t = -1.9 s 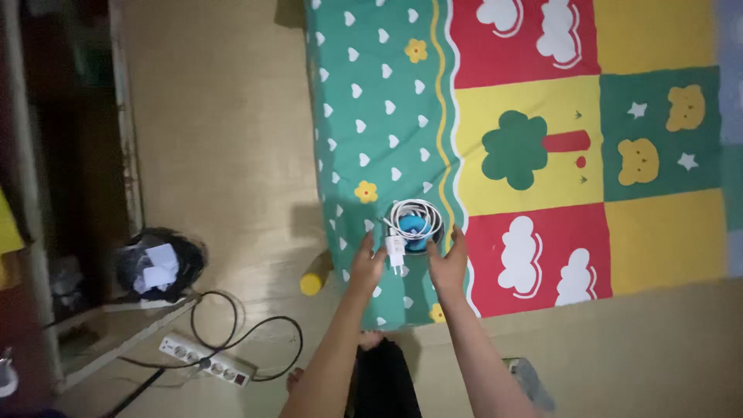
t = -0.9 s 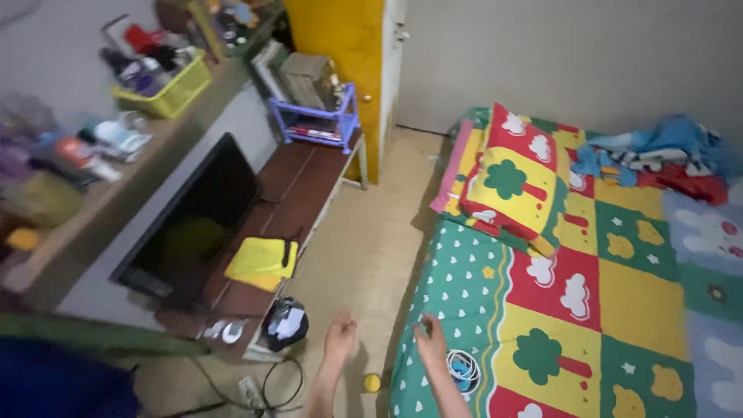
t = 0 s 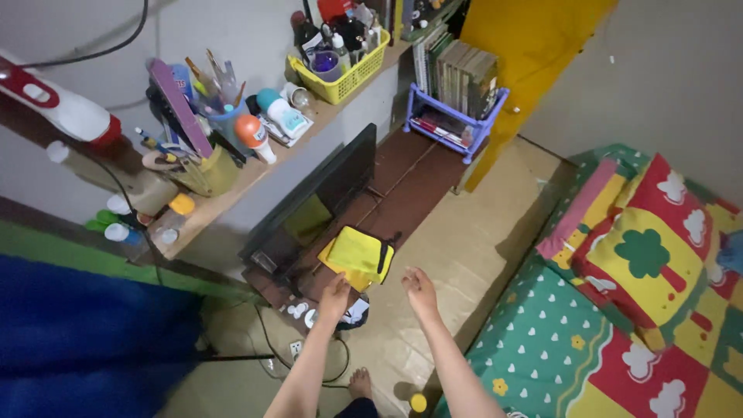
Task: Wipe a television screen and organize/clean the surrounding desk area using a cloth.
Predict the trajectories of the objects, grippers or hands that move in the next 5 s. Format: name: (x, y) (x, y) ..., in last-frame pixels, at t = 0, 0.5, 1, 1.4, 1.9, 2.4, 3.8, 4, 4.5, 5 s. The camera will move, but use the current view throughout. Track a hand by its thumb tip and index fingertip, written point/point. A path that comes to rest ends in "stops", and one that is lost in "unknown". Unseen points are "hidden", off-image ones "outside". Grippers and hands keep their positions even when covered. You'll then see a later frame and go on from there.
yellow cloth with black trim: (361, 253) (361, 253) (361, 253) (361, 253) (361, 253) (361, 253) (375, 109) (362, 111) (349, 124) (328, 153)
left hand: (347, 283)/(344, 273) (317, 241)/(314, 233) (336, 224)/(325, 225) (355, 224)/(344, 226) (360, 243)/(351, 247) (350, 242)/(341, 246) (295, 237)/(289, 235) (263, 240)/(251, 247) (245, 233)/(253, 244) (243, 229)/(247, 236)
right hand: (404, 279)/(407, 270) (378, 214)/(374, 205) (390, 165)/(386, 161) (393, 177)/(388, 176) (373, 212)/(370, 210) (357, 222)/(353, 208) (364, 97)/(364, 77) (351, 101)/(349, 79) (340, 116)/(333, 99) (316, 145)/(309, 126)

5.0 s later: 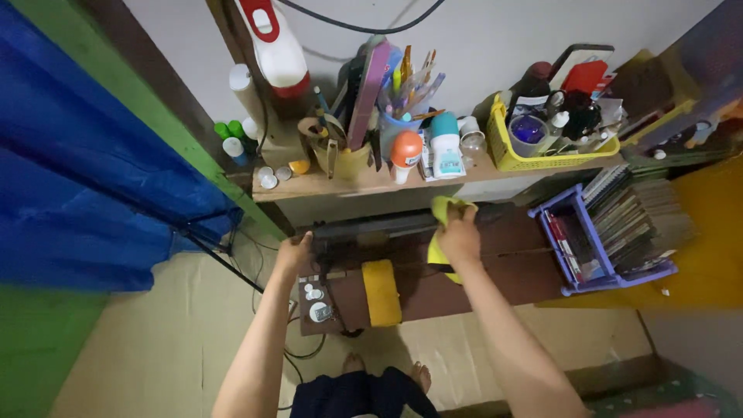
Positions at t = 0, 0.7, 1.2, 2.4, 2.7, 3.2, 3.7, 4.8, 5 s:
yellow cloth with black trim: (443, 236) (366, 240) (328, 241) (448, 234) (478, 238) (510, 231) (499, 211) (474, 226) (473, 230)
left hand: (310, 232)/(309, 237) (305, 233)/(304, 238) (291, 229)/(304, 247) (300, 239)/(299, 232) (292, 240)/(289, 238) (293, 238)/(290, 230) (318, 233)/(321, 223) stops
right hand: (441, 227)/(451, 203) (357, 241)/(363, 213) (322, 251)/(320, 221) (457, 238)/(447, 212) (498, 243)/(488, 217) (536, 221)/(540, 200) (511, 216)/(524, 206) (489, 233)/(496, 219) (486, 235)/(496, 222)

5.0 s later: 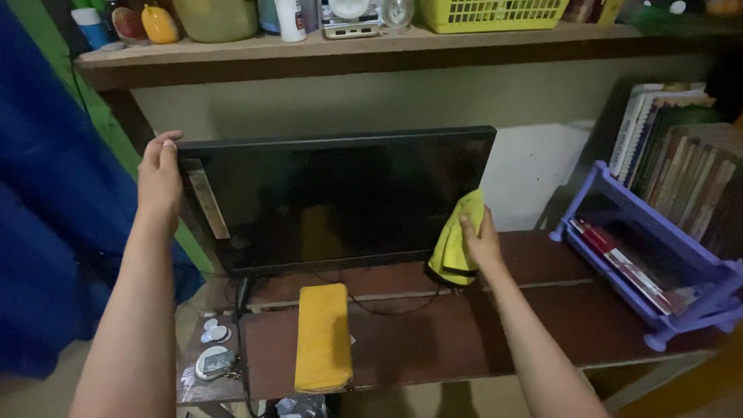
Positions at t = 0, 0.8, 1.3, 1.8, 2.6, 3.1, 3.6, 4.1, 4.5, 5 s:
yellow cloth with black trim: (457, 239) (444, 194) (329, 191) (258, 189) (192, 193) (204, 206) (265, 203) (323, 197) (362, 194) (416, 189)
left hand: (167, 143)/(180, 136) (167, 151)/(181, 149) (165, 152)/(182, 149) (161, 152)/(179, 146) (158, 155)/(175, 148) (164, 158)/(180, 152) (160, 153)/(172, 145) stops
right hand: (465, 214)/(476, 200) (436, 181)/(456, 162) (315, 191)/(320, 167) (248, 201)/(242, 171) (187, 215)/(168, 182) (203, 231)/(179, 205) (268, 221)/(244, 202) (319, 211)/(303, 187) (356, 203)/(347, 175) (407, 191)/(409, 161)

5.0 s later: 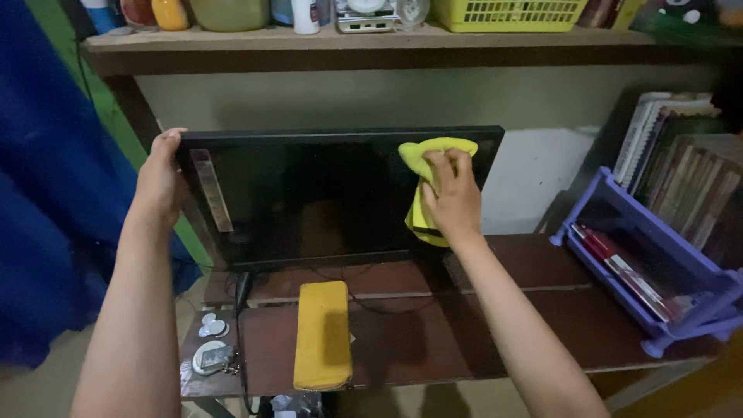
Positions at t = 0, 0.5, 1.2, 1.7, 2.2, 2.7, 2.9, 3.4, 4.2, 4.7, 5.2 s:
yellow cloth with black trim: (433, 183) (469, 192) (436, 217) (391, 220) (348, 221) (301, 228) (282, 231) (239, 236) (289, 244) (332, 238) (371, 233)
left hand: (173, 136)/(187, 131) (177, 135)/(193, 132) (210, 213)/(213, 201) (208, 216)/(212, 205) (210, 216)/(213, 209) (211, 220)/(211, 211) (210, 221)/(211, 212) (209, 221)/(215, 214) (208, 221)/(206, 213) (204, 218)/(206, 208) (202, 219)/(200, 208)
right hand: (424, 185)/(428, 155) (465, 186)/(475, 158) (431, 214)/(436, 189) (386, 218)/(387, 194) (342, 226)/(340, 198) (296, 236)/(287, 206) (278, 241)/(266, 210) (243, 255)/(222, 223) (284, 259)/(263, 250) (328, 251)/(308, 240) (375, 247)/(353, 234)

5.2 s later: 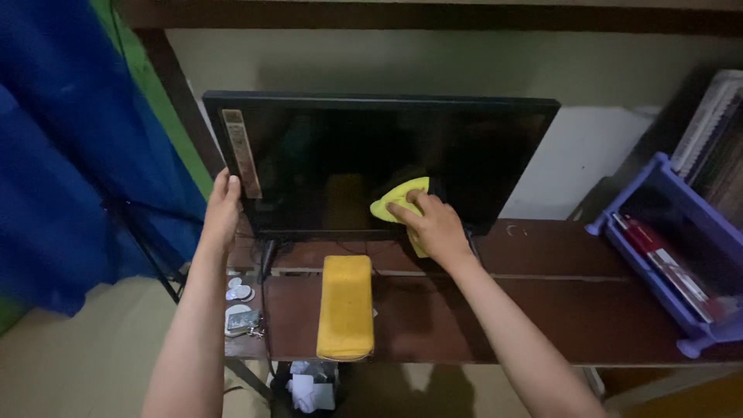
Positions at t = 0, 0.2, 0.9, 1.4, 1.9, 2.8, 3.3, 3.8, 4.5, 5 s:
yellow cloth with black trim: (409, 207) (430, 209) (496, 218) (497, 232) (463, 227) (385, 216) (326, 219) (275, 225) (293, 233) (332, 235)
right hand: (411, 222)/(390, 206) (431, 220)/(411, 204) (490, 223)/(482, 198) (492, 233)/(489, 209) (458, 230)/(450, 209) (384, 228)/(372, 206) (324, 232)/(309, 217) (268, 235)/(251, 223) (277, 249)/(270, 241) (319, 247)/(305, 238)

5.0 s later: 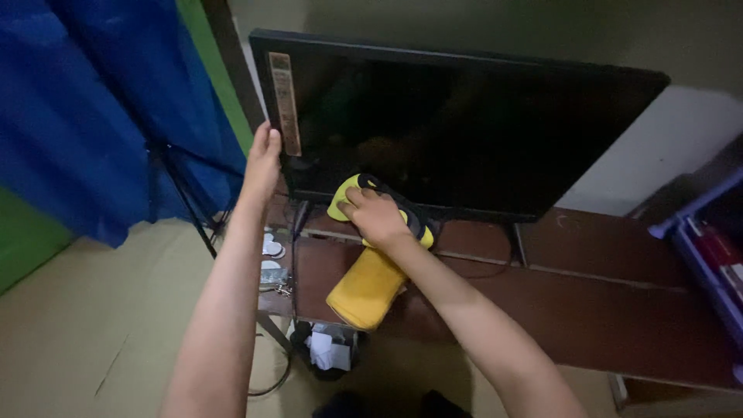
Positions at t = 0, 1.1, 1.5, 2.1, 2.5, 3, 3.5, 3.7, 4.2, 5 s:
yellow cloth with black trim: (369, 207) (478, 224) (505, 230) (534, 257) (564, 265) (553, 285) (672, 315) (684, 285) (669, 250) (660, 234)
mustard yellow zip wallet: (370, 284) (380, 271) stops
left hand: (276, 131)/(276, 119) (274, 128)/(273, 113) (275, 127)/(279, 115) (270, 128)/(270, 114) (288, 172)/(277, 157) (456, 310)/(454, 285) (556, 320)/(560, 298) (569, 298)/(572, 282) (636, 252)/(644, 246) (607, 217)/(640, 209)
right hand: (354, 217)/(341, 206) (477, 228)/(458, 208) (503, 243)/(488, 213) (533, 235)/(537, 209) (571, 237)/(579, 217) (587, 270)/(580, 252) (700, 289)/(720, 279) (704, 260)/(719, 247) (645, 256)/(693, 217) (641, 237)/(686, 216)

